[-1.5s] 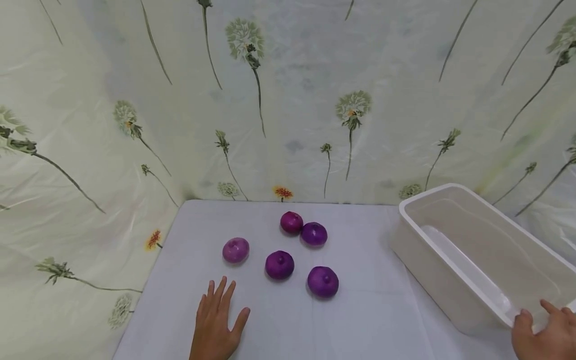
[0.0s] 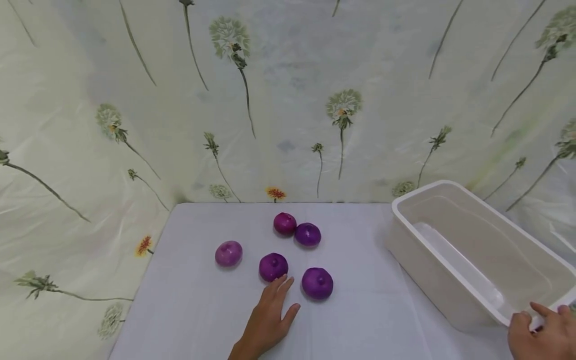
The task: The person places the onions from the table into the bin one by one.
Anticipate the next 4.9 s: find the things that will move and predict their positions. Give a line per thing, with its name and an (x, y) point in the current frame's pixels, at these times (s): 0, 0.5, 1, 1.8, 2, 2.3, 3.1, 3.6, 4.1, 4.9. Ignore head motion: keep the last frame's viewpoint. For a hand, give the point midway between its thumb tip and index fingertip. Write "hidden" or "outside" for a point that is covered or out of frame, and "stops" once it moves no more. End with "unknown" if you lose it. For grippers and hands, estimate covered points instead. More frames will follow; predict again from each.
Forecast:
large purple onion: (317, 283) (317, 283) (321, 285) (322, 286) (322, 287) (322, 286) (358, 258) (408, 247) (450, 243) (488, 248)
left hand: (306, 287) (325, 282) (336, 278) (337, 282) (336, 282) (336, 281) (373, 254) (422, 244) (463, 240) (500, 244)

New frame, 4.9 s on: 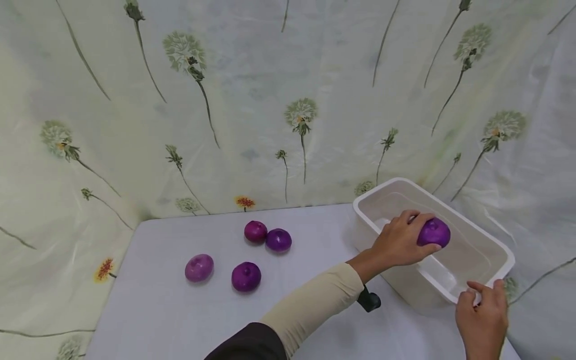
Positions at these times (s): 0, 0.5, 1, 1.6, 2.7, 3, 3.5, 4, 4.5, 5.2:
dark purple onion: (246, 277) (246, 277) (246, 277) (246, 277) (246, 277) (246, 277) (246, 271) (245, 270) (265, 255) (323, 234)
left hand: (443, 230) (436, 226) (401, 231) (353, 233) (272, 255) (265, 261) (261, 264) (261, 262) (281, 249) (338, 228)

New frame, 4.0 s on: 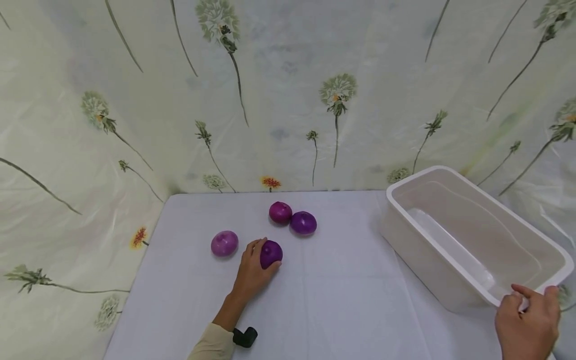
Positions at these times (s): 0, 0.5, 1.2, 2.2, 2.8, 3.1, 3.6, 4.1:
dark purple onion: (270, 254) (291, 242) (355, 226) (437, 228) (446, 228) (450, 229) (421, 224) (421, 224)
left hand: (285, 247) (307, 236) (369, 219) (448, 225) (456, 223) (456, 222) (445, 221) (421, 224)

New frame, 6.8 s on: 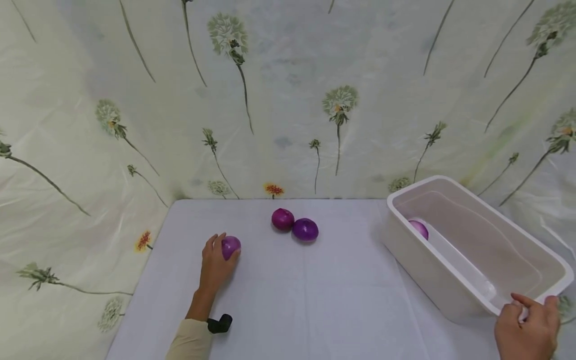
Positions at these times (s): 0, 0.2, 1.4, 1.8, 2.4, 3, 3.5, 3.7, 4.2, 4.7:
light purple onion: (229, 248) (229, 249) (239, 242) (253, 233) (290, 224) (339, 216) (388, 219) (400, 220) (433, 224) (449, 226)
left hand: (245, 241) (245, 242) (255, 236) (269, 228) (305, 219) (353, 213) (401, 215) (415, 216) (448, 220) (463, 217)

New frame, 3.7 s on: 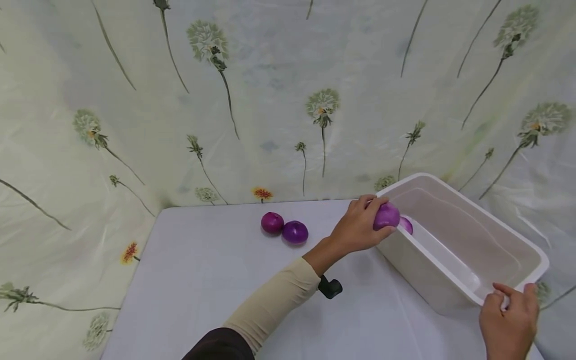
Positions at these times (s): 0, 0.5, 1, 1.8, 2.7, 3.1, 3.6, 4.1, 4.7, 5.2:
light purple onion: (385, 218) (417, 221) (432, 221) (434, 250) stops
left hand: (399, 213) (430, 216) (444, 212) (409, 216) (350, 223) (334, 227) (316, 229) (310, 228) (310, 232) (310, 234)

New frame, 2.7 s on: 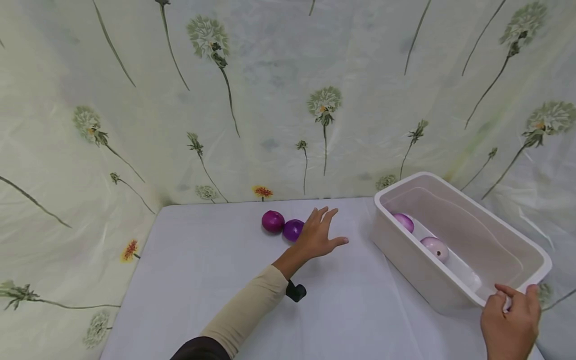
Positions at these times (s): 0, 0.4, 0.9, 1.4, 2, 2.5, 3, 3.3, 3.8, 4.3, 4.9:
glossy violet onion: (294, 231) (294, 231) (294, 231) (297, 232) (298, 234) (297, 237) (299, 236) (305, 231) (322, 224) (355, 215) (399, 217)
left hand: (351, 222) (335, 226) (317, 228) (311, 227) (311, 231) (310, 233) (311, 232) (317, 227) (334, 220) (367, 211) (410, 213)

